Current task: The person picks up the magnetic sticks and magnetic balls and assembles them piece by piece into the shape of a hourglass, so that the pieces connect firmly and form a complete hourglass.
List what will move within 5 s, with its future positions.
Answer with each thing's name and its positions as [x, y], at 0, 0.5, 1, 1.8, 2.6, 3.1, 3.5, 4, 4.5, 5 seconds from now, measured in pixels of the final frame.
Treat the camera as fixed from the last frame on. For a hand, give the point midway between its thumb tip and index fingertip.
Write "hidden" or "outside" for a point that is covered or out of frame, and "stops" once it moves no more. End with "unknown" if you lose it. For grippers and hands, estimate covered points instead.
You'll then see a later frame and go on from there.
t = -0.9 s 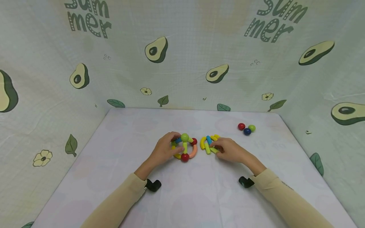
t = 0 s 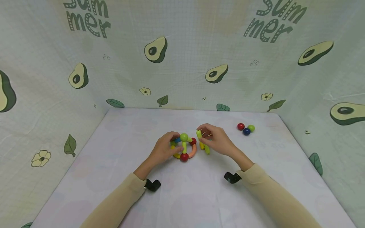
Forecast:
light green straight magnetic stick: [200, 135] [185, 129] stops
dark blue magnetic ball: [246, 132] [246, 132] [246, 132] [246, 132] [247, 131] [247, 131] [246, 133] [234, 128] [202, 122] [188, 121]
left hand: [182, 144] [182, 144] [181, 142] [183, 129] stops
right hand: [200, 136] [185, 130] [184, 130] [186, 130] [227, 126] [247, 131] [247, 134] [236, 129] [204, 123] [190, 123]

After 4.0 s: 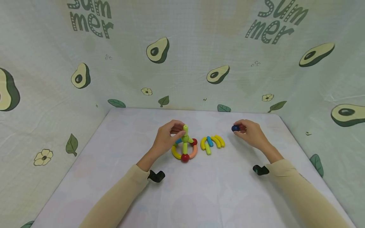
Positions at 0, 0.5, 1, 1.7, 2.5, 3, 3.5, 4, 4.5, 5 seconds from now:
light green straight magnetic stick: [186, 130] [186, 130] [185, 131] [185, 131] [184, 132] [182, 132] [180, 132] stops
dark blue magnetic ball: [236, 129] [204, 122] [189, 122] [186, 123] [183, 123] [179, 123] [174, 125] stops
light green straight magnetic stick: [208, 149] [208, 149] [208, 149] [208, 149] [208, 149] [208, 149] [208, 149] [208, 148] [209, 151] [204, 141]
left hand: [186, 130] [186, 130] [185, 130] [184, 128] [183, 123] [178, 124] [172, 125] stops
right hand: [237, 130] [205, 124] [191, 123] [188, 124] [190, 125] [204, 135] [207, 146] [208, 150] [209, 153] [204, 143]

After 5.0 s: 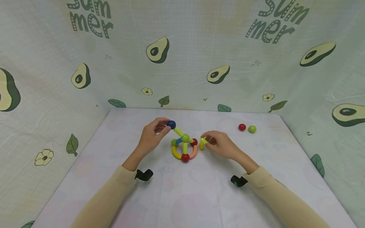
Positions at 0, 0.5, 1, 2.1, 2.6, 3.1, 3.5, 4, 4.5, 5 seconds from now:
light green straight magnetic stick: [204, 141] [193, 129] [187, 129] stops
red magnetic ball: [242, 127] [242, 127] [242, 127] [242, 127] [242, 127] [242, 127] [241, 128] [234, 128] [207, 120] [190, 121]
right hand: [204, 143] [193, 130] [188, 129] [186, 130] [213, 126] [238, 125] [240, 130] [234, 129] [207, 122] [189, 122]

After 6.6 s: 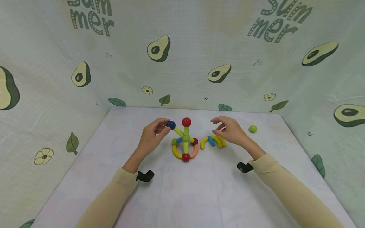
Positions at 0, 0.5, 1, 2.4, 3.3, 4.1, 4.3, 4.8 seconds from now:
red magnetic ball: [186, 122] [186, 122] [186, 122] [186, 122] [190, 124] [195, 124] stops
yellow curved magnetic stick: [222, 141] [221, 139] [226, 140] [194, 106] [185, 111] [184, 114] [182, 116] [183, 117]
right hand: [214, 128] [222, 137] [226, 140] [193, 106] [185, 110] [185, 115] [184, 117] [184, 118]

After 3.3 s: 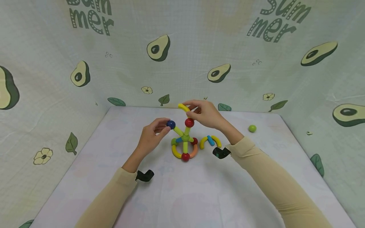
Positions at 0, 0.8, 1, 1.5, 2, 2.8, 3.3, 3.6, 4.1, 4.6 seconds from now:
dark blue magnetic ball: [171, 125] [172, 124] [172, 123] [173, 124] [172, 125] [173, 128] [174, 130] stops
red magnetic ball: [189, 123] [195, 123] [195, 123] [195, 122] [195, 121] [192, 118] [188, 117] stops
yellow curved magnetic stick: [185, 109] [184, 113] [182, 115] [183, 117] [183, 117] [180, 117] [177, 119] stops
left hand: [170, 125] [171, 124] [172, 123] [173, 123] [174, 124] [176, 125] [176, 126] [177, 126] stops
right hand: [185, 110] [185, 114] [184, 116] [183, 118] [189, 120] [192, 118] [188, 116] [187, 116] [188, 116] [206, 134]

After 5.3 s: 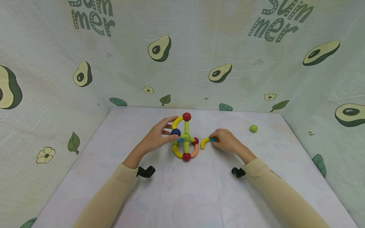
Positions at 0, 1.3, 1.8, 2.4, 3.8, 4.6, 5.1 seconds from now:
blue straight magnetic stick: [213, 140] [197, 131] [190, 130] stops
light green magnetic ball: [254, 129] [254, 129] [254, 129] [254, 129] hidden [253, 129] [230, 121]
right hand: [212, 142] [198, 130] [189, 128] [187, 129] [246, 125] [254, 130] [232, 121]

